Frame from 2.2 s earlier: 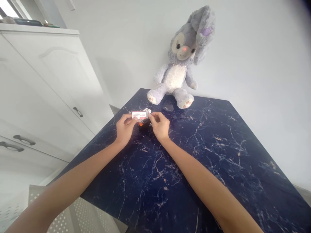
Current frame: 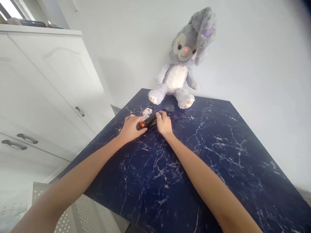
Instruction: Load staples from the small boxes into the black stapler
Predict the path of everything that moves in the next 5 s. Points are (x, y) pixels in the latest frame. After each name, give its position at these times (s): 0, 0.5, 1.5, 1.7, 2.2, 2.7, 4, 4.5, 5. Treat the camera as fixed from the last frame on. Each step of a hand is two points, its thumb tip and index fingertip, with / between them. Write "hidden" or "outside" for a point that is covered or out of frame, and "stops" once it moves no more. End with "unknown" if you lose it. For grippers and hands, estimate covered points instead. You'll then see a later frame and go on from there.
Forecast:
left hand: (146, 130)/(146, 118) (146, 130)/(145, 119) (146, 130)/(145, 120) (143, 123)/(144, 121) (140, 120)/(144, 122) (133, 121)/(132, 120) (132, 117)/(130, 122) (137, 120)/(136, 123) (138, 120)/(136, 124)
right hand: (157, 113)/(158, 112) (157, 112)/(154, 114) (157, 112)/(153, 116) (156, 112)/(152, 116) (158, 112)/(153, 118) (157, 112)/(153, 119) (167, 116)/(163, 120) unknown

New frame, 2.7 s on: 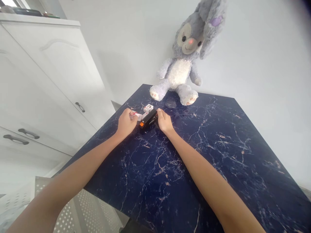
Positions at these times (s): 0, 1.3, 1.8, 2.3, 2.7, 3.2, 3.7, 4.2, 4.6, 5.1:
black stapler with orange button: (149, 119) (149, 119) (149, 119) (149, 119) (149, 119) (149, 119) (149, 119) (149, 119) (149, 119) (156, 126)
red and white staple box: (133, 115) (130, 115) (131, 115) (132, 114) (132, 114) (132, 114) (132, 114) (132, 114) (133, 113) (147, 119)
red and white staple box: (138, 117) (138, 120) (138, 120) (137, 120) (137, 119) (137, 119) (137, 119) (137, 119) (137, 119) (146, 126)
small white staple box with red print: (144, 115) (144, 115) (144, 115) (144, 115) (144, 115) (144, 115) (144, 115) (144, 115) (144, 115) (151, 120)
small white box with black picture: (148, 108) (148, 108) (148, 108) (148, 108) (148, 108) (148, 108) (148, 108) (148, 108) (148, 108) (164, 114)
left hand: (134, 117)/(133, 117) (133, 113)/(131, 118) (139, 116)/(138, 119) (139, 116)/(137, 121) (165, 141)/(170, 138) (170, 144)/(176, 142) (170, 144)/(177, 140) (171, 145)/(177, 143) (137, 108)/(139, 105) (158, 110)/(161, 113)
right hand: (159, 108)/(155, 116) (170, 113)/(165, 116) unknown

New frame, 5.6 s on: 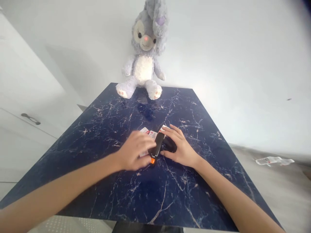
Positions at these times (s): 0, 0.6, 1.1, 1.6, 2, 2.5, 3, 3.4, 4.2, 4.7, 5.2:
black stapler with orange button: (157, 146) (157, 141) (156, 142) (155, 141) (156, 140) stops
red and white staple box: (145, 131) (142, 125) stops
red and white staple box: (144, 153) (140, 140) (136, 131) (137, 133) (137, 137) (133, 135) (134, 135) (136, 133) (137, 132) (143, 136) (153, 151)
left hand: (153, 152)/(160, 140) (142, 143)/(145, 140) (140, 144)/(145, 142) (130, 133)/(135, 125) (135, 140)/(141, 134) (134, 138)/(138, 132) (133, 138)/(138, 131) (133, 137)/(138, 129) (134, 133)/(138, 127) (138, 139)/(138, 129) (144, 150)/(149, 144)
right hand: (164, 150)/(162, 132) (165, 148)/(165, 143) (164, 147)/(162, 135) (176, 145)/(171, 135) (176, 146)/(172, 139) (175, 144)/(172, 141) (174, 143)/(172, 140) (174, 143)/(172, 140) (176, 143)/(176, 142) (170, 148)/(169, 134) (161, 158)/(159, 146)

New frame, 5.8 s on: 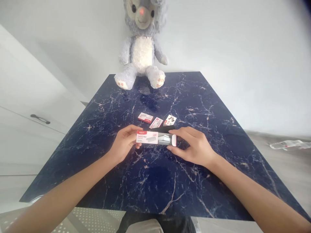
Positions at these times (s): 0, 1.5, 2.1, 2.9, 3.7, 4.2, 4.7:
red and white staple box: (148, 137) (152, 142) stops
silver strip of staples: hidden (181, 124) (186, 123) (177, 131) (176, 130) (180, 130) (179, 132)
left hand: (141, 133)/(142, 131) (146, 138)/(146, 137) (146, 139)/(147, 137) stops
right hand: (170, 147)/(170, 133) (185, 127)/(185, 125) (187, 120)/(190, 121) (180, 132)/(176, 130) (179, 128)/(175, 129) (181, 131)/(177, 129) (184, 127)/(180, 127)

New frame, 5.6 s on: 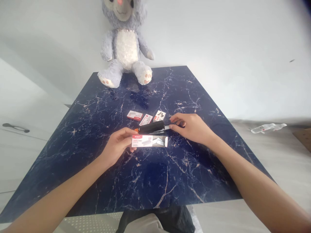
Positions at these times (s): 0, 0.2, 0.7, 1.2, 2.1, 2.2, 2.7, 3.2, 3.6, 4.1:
black stapler with orange button: (151, 127) (151, 128) (151, 127) (151, 128) (151, 128) (152, 127) (149, 127) (144, 131) (142, 131) (141, 130)
red and white staple box: (142, 140) (141, 140) (141, 140) (141, 141) (141, 142) (139, 140) (138, 141) (137, 146) (138, 151) (141, 153)
left hand: (137, 138)/(138, 137) (136, 138)/(138, 136) (136, 138)/(138, 136) (137, 138)/(138, 136) (136, 138)/(137, 136) (134, 136)/(135, 134) (137, 135)/(138, 127) (138, 140)/(140, 133) (141, 143)/(140, 133) (142, 142)/(139, 131)
right hand: (173, 125)/(170, 121) (175, 124)/(171, 119) (170, 126)/(165, 128) (170, 126)/(166, 126) (171, 127)/(169, 126) (172, 126)/(170, 122) (170, 133)/(166, 115) (168, 140)/(162, 116) (163, 143)/(159, 117) (161, 147)/(157, 117)

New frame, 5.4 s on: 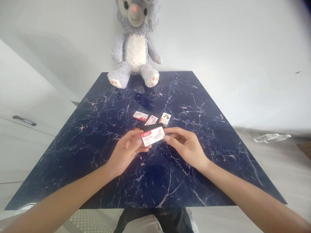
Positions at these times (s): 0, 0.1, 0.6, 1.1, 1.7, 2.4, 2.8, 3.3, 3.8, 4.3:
black stapler with orange button: (150, 127) (150, 127) (150, 127) (150, 127) (151, 131) (159, 142) (160, 143) (160, 144) stops
red and white staple box: (153, 136) (153, 136) (144, 141) (125, 120) (125, 121) (125, 121) (127, 126) (149, 147) stops
left hand: (143, 140)/(143, 133) (143, 141)/(144, 135) (142, 146)/(142, 129) (126, 124)/(121, 111) (139, 137)/(140, 126) (131, 125)/(132, 117) (132, 130)/(128, 124) (147, 156)/(144, 148) (139, 122)/(141, 117) (140, 126)/(145, 115)
right hand: (165, 138)/(162, 132) (165, 139)/(161, 132) (164, 149)/(158, 134) (173, 131)/(169, 126) (171, 134)/(166, 127) (171, 134)/(165, 127) (171, 134)/(165, 127) (171, 137)/(163, 130) (174, 135)/(166, 126) (172, 135)/(164, 127)

